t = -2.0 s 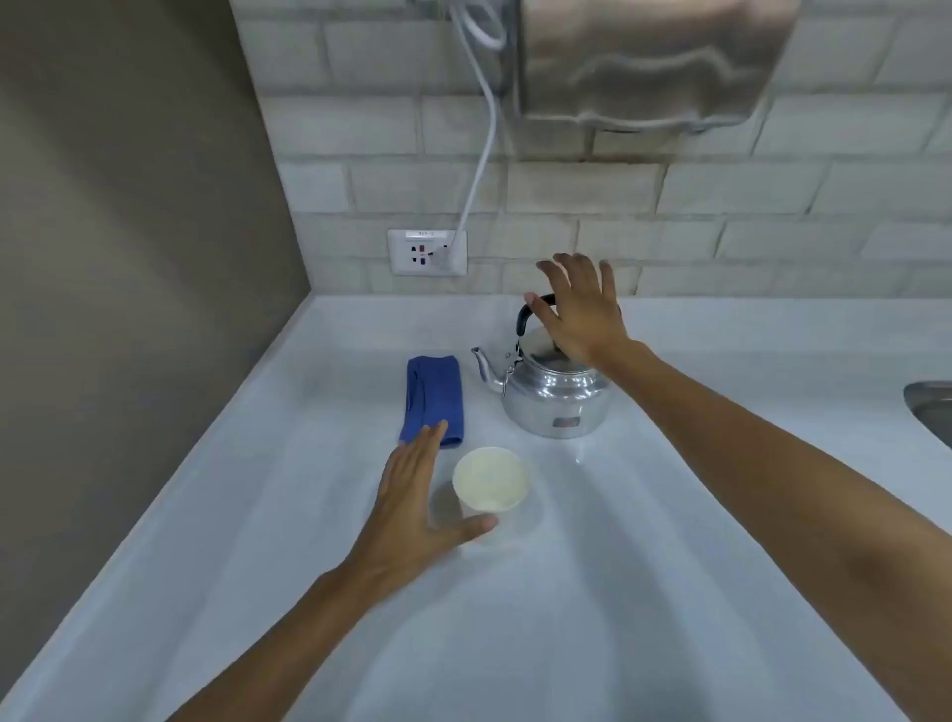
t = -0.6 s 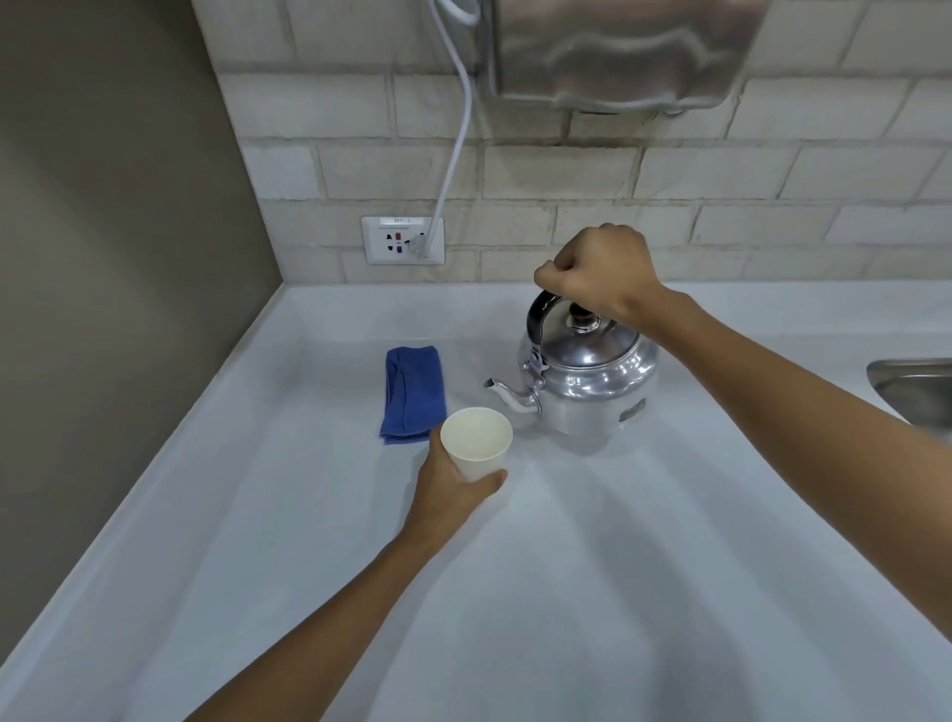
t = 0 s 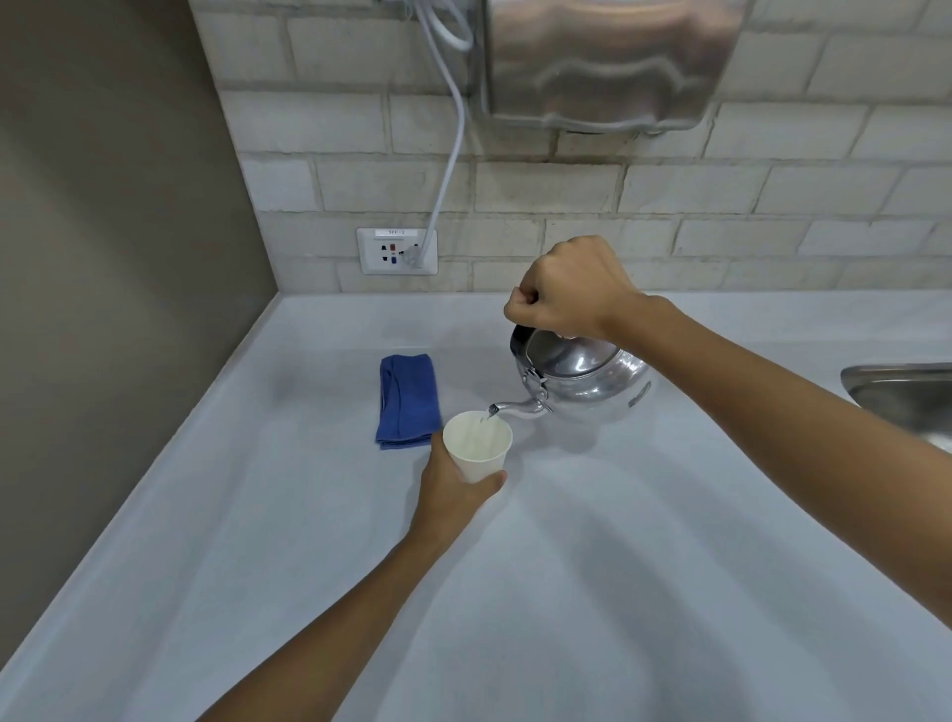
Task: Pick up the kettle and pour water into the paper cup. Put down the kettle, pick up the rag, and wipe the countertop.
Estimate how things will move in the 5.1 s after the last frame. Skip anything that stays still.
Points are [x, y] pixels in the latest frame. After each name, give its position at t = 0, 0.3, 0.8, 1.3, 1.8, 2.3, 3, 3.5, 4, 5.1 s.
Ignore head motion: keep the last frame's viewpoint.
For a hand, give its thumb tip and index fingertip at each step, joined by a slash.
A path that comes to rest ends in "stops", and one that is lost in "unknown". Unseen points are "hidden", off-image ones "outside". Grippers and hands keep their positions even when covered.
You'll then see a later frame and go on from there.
silver kettle with black handle: [586, 372] [586, 363] [589, 358] [594, 353] [595, 353] [599, 353] [601, 352] [598, 374] [567, 380] [526, 376]
left hand: [507, 475]/[463, 426] [505, 474]/[462, 428] [503, 477]/[459, 430] [504, 477]/[460, 430] [505, 476]/[460, 429] [504, 477]/[458, 429] [504, 477]/[461, 431] [505, 477]/[460, 429] [506, 477]/[460, 428] [489, 500]/[448, 426]
right hand: [531, 292]/[561, 297] [524, 287]/[556, 288] [528, 285]/[559, 286] [530, 281]/[562, 283] [534, 280]/[562, 282] [536, 283]/[564, 282] [535, 281]/[564, 281] [542, 291]/[572, 294] [545, 273]/[573, 287] [524, 277]/[543, 266]

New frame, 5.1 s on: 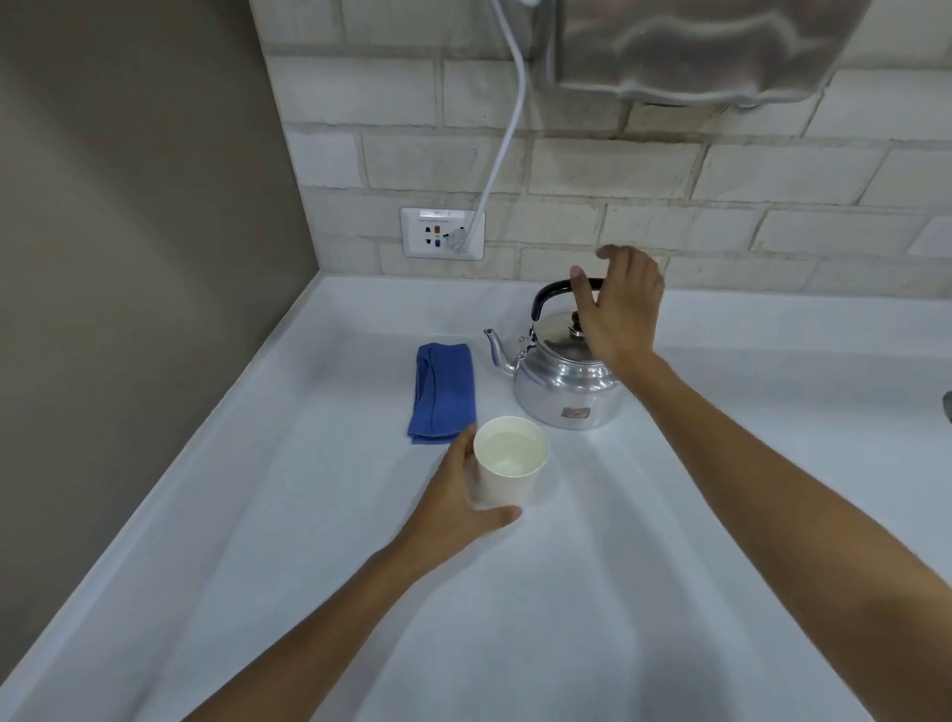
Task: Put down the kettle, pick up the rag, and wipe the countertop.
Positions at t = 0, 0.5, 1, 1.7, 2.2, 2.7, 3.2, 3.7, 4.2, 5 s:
blue folded rag: [443, 392] [447, 391] [455, 406] [396, 518] [412, 589] [451, 618] [454, 634] [581, 640] [592, 613] [642, 480]
left hand: [522, 513]/[484, 427] [460, 394]/[449, 362] [477, 411]/[469, 377] [405, 513]/[410, 469] [422, 585]/[423, 549] [484, 597]/[464, 537] [406, 503]/[398, 460] [406, 510]/[399, 465] stops
right hand: [579, 271]/[600, 259] [568, 469]/[600, 440] [568, 467]/[600, 440] [566, 471]/[600, 442] [568, 473]/[599, 443] [569, 473]/[600, 443] [436, 590]/[448, 539] [564, 613]/[564, 548] [584, 591]/[579, 530] [626, 464]/[633, 421]

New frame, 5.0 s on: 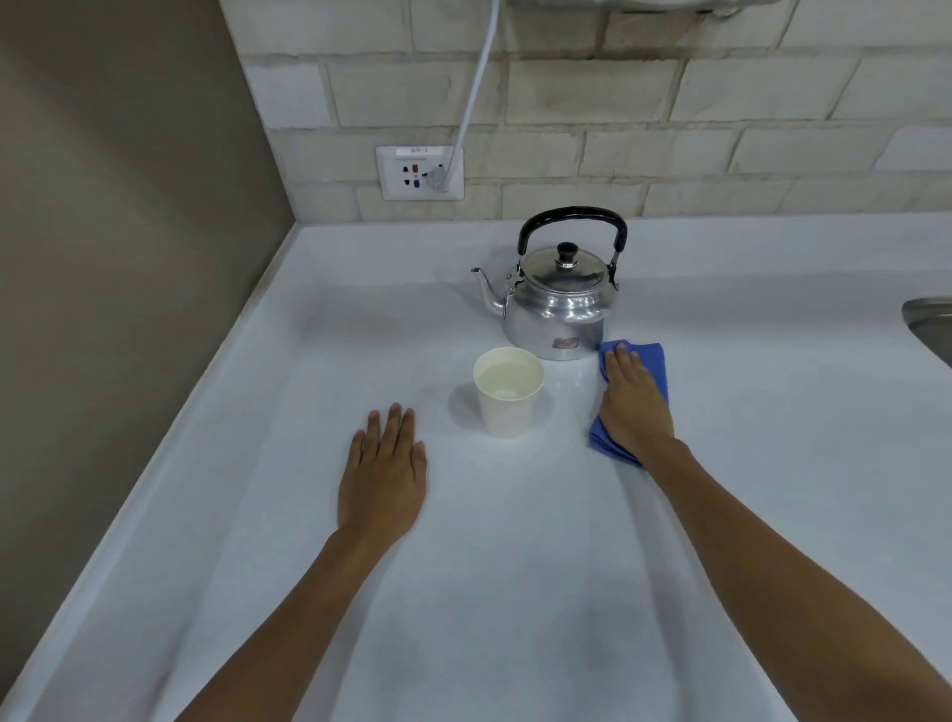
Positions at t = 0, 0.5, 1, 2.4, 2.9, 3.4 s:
blue folded rag: [631, 400] [629, 443] [618, 520] [449, 436] [437, 384] [426, 355]
left hand: [416, 444]/[403, 405] [414, 444]/[401, 407] [414, 444]/[401, 407] [473, 409]/[466, 376] [455, 356]/[444, 331] [443, 332]/[440, 311]
right hand: [615, 386]/[620, 346] [616, 432]/[617, 388] [609, 514]/[599, 455] [558, 423]/[563, 386] stops

